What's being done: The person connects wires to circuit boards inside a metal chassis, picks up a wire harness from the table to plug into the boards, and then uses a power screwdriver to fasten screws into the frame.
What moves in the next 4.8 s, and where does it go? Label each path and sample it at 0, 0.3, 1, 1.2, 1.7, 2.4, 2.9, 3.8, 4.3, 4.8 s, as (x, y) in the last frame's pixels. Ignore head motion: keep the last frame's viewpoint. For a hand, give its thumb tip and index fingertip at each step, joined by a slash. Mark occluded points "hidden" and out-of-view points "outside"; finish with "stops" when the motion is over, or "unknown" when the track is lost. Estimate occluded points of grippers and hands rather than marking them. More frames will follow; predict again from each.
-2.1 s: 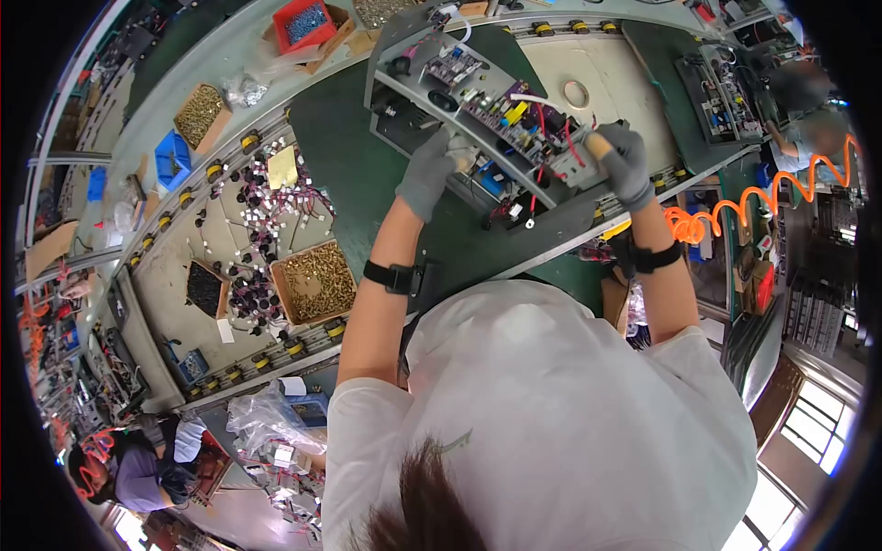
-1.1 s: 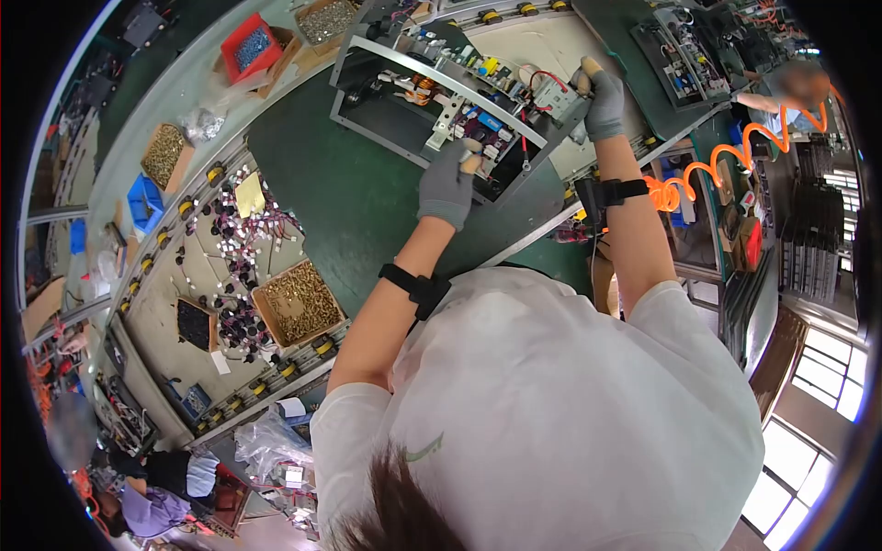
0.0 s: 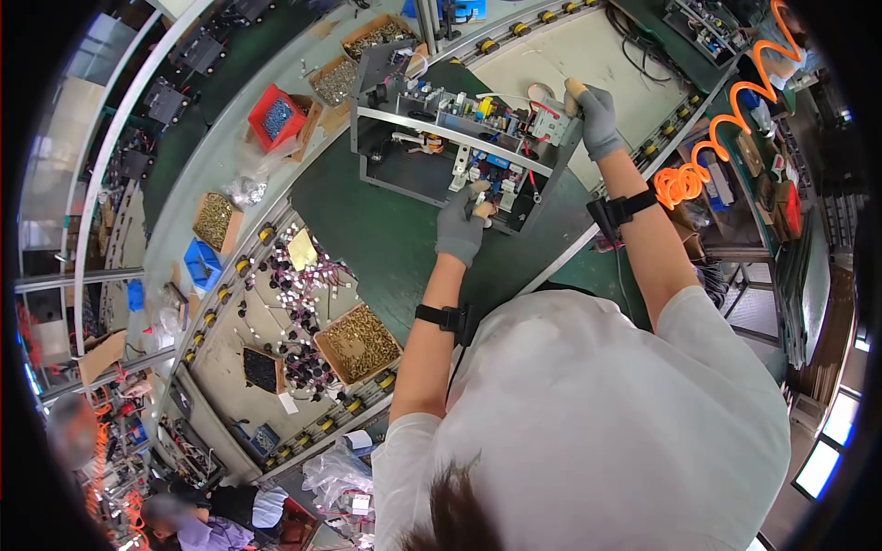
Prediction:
gray metal chassis with circuit boards: (462, 141) (460, 141) (455, 144) (455, 146) (452, 145) (452, 146) (451, 148) (451, 165) (451, 183) (450, 188)
thin red and black wire harness with white connectors: hidden hidden hidden hidden hidden hidden hidden (455, 225) (464, 242) (465, 254)
left hand: (491, 208)/(486, 185) (470, 195)/(468, 188) (488, 215)/(486, 190) (503, 221)/(506, 198) (469, 206)/(467, 203) (466, 208)/(465, 194) (475, 199)/(478, 197) (466, 237)/(458, 221) (481, 249)/(476, 246) (468, 262)/(469, 268)
right hand: (570, 84)/(567, 106) (570, 84)/(568, 111) (568, 92)/(561, 114) (568, 93)/(564, 118) (569, 95)/(565, 124) (570, 98)/(564, 126) (569, 98)/(563, 127) (536, 184)/(562, 151) (523, 222)/(542, 193) (498, 301)/(492, 291)

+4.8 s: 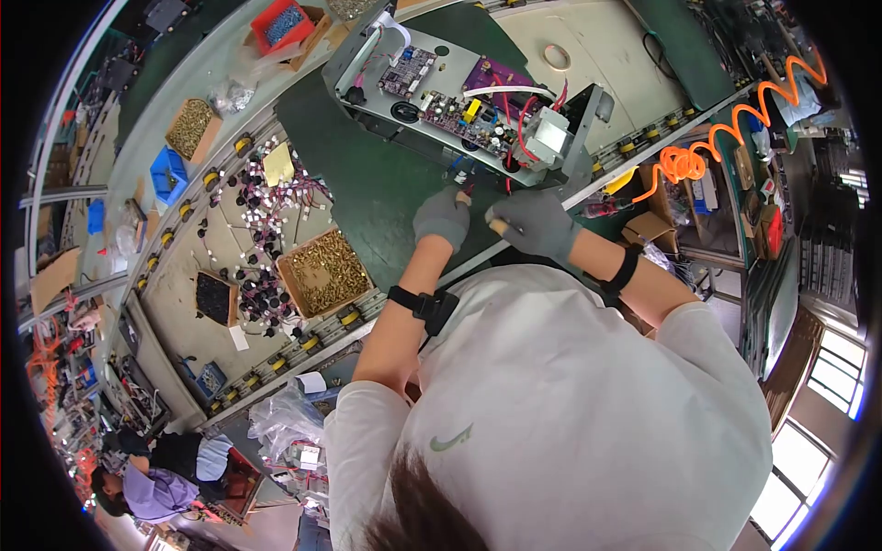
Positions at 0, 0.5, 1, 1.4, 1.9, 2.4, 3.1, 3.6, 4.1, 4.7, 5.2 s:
thin red and black wire harness with white connectors: (462, 183) (468, 193) (473, 190) (466, 183) (467, 186) (464, 181) (467, 186) (456, 212) (451, 211) (449, 214) (447, 227)
left hand: (464, 192)/(463, 200) (476, 206)/(485, 215) (462, 190)/(451, 184) (464, 183)/(462, 177) (463, 183)/(461, 179) (454, 174)/(459, 173) (460, 197)/(463, 200) (440, 220)/(442, 235) (439, 224)/(430, 204) (431, 225)/(439, 245) (433, 227)/(445, 235)
right hand: (498, 231)/(493, 220) (475, 190)/(462, 194) (492, 178)/(480, 190) (491, 213)/(495, 203) (493, 203)/(488, 177) (482, 192)/(484, 180) (486, 210)/(483, 178) (478, 214)/(476, 209) (459, 213)/(461, 213) (475, 212)/(482, 209) (449, 213)/(444, 211)

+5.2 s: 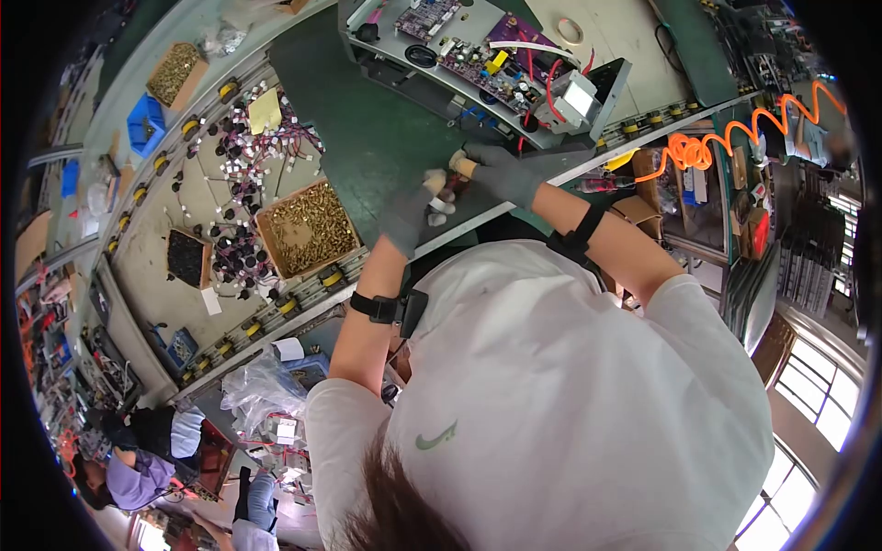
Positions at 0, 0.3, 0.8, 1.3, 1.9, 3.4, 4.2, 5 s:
gray metal chassis with circuit boards: (484, 62) (484, 62) (484, 62) (484, 62) (484, 62) (495, 48) (478, 57) (474, 60)
thin red and black wire harness with white connectors: (452, 183) (455, 187) (449, 184) (450, 184) (448, 178) (485, 135) (434, 139) (432, 158)
left hand: (437, 182)/(449, 192) (443, 200)/(449, 186) (421, 189)/(426, 181) (404, 179)/(402, 166) (447, 196)/(447, 178) (489, 151)/(480, 149) (432, 151)/(419, 153) (427, 185)/(426, 175)
right hand: (457, 169)/(449, 166) (453, 163)/(451, 167) (486, 177)/(483, 175) (493, 197)/(492, 192) (457, 141)/(454, 134) (603, 88)/(607, 60) (585, 72)/(595, 63) (459, 128)/(469, 120)

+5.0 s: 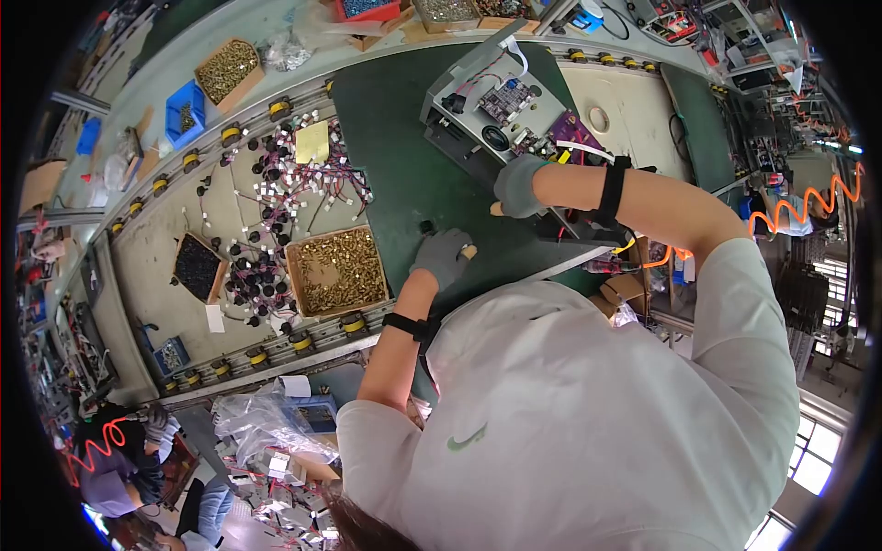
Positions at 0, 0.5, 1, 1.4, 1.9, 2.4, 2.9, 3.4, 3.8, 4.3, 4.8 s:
thin red and black wire harness with white connectors: (481, 230) (484, 232) (463, 207) (462, 197) (470, 173) (477, 152) (486, 147) (494, 137) (486, 132) (492, 113) (523, 99)
left hand: (469, 253)/(468, 243) (472, 258)/(468, 252) (468, 234)/(463, 223) (470, 205)/(469, 188) (486, 171)/(480, 171) (481, 162)/(470, 150) (481, 157)/(478, 141) (491, 148)/(483, 130) (491, 166)/(480, 135) (485, 179)/(475, 157) (487, 162)/(473, 139)
right hand: (515, 209)/(521, 202) (522, 208)/(519, 201) (475, 201)/(467, 189) (516, 99)/(513, 107) (580, 140)/(561, 158) (536, 153)/(531, 161) (517, 137)/(528, 146) (516, 140)/(518, 130) (502, 142)/(501, 131) (505, 124)/(508, 118) (524, 113)/(534, 106)

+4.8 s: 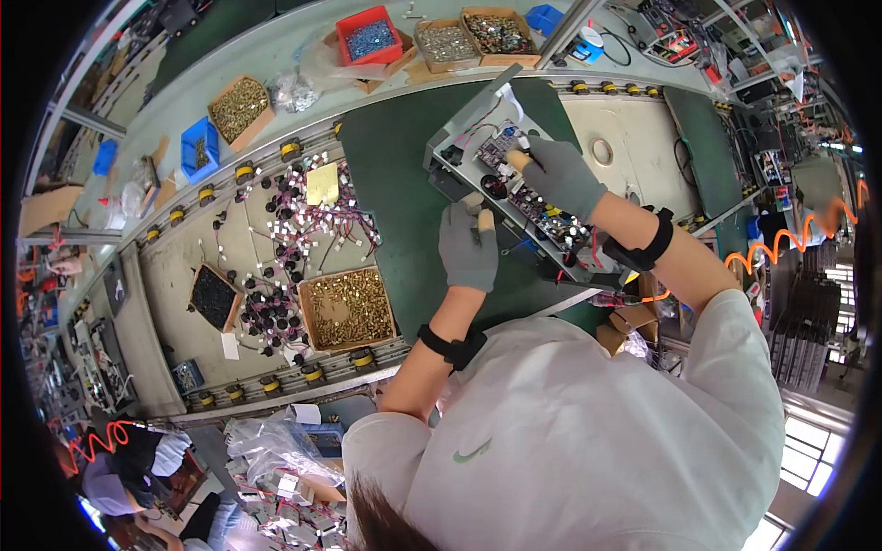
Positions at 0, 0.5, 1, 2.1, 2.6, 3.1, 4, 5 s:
thin red and black wire harness with white connectors: (518, 150) (502, 159) (496, 169) (493, 186) hidden hidden (505, 170) (513, 162)
left hand: (484, 214)/(469, 192) (455, 194)/(467, 196) (479, 205)/(476, 193) (484, 213)/(485, 192) (489, 213)/(490, 188) (489, 207)/(486, 192) (514, 175)/(496, 157) (492, 187)/(479, 177)
right hand: (519, 165)/(529, 156) (505, 167)/(501, 151) (508, 176)/(500, 158) (506, 184)/(490, 169) (491, 189)/(494, 179) (490, 188)/(493, 179) (571, 154)/(564, 148) (528, 139)/(524, 133)

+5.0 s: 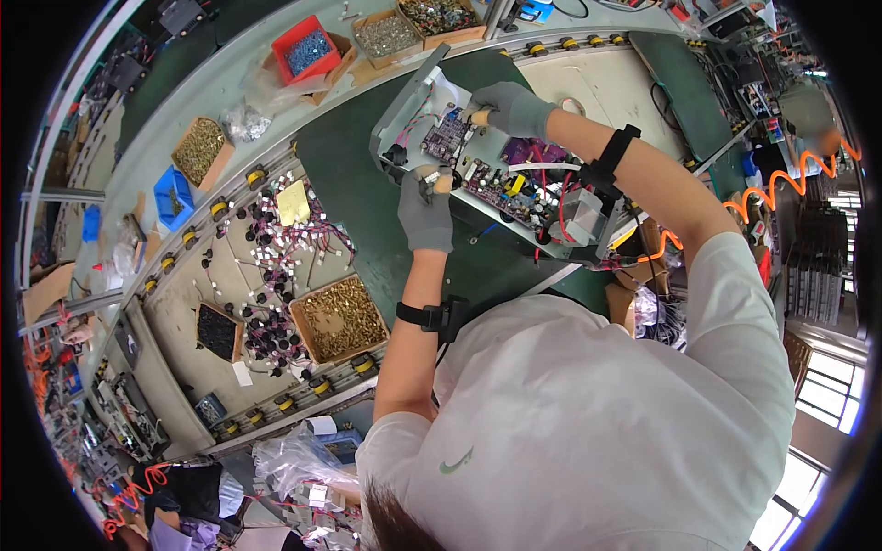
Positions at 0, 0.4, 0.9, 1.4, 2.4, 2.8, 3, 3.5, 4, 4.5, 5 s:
gray metal chassis with circuit boards: (489, 169) (489, 169) (489, 169) (489, 169) (498, 162) (499, 163) (500, 162) (501, 160) (510, 161) stops
left hand: (444, 178)/(430, 170) (444, 178)/(429, 168) (445, 176)/(431, 169) (457, 176)/(442, 162) (435, 170)/(450, 146) (429, 172)/(443, 147) (434, 166)/(448, 148) (434, 165)/(448, 151) (437, 151)/(454, 136) (425, 150)/(434, 138) (451, 157)/(444, 147)
right hand: (475, 119)/(470, 113) (483, 113)/(471, 112) (489, 112)/(469, 113) (484, 122)/(468, 117) (558, 192)/(553, 181) (560, 192)/(557, 183) (562, 193)/(558, 186) (562, 196)/(558, 184) (545, 204)/(544, 196) (550, 203)/(550, 197) (553, 199)/(543, 190)

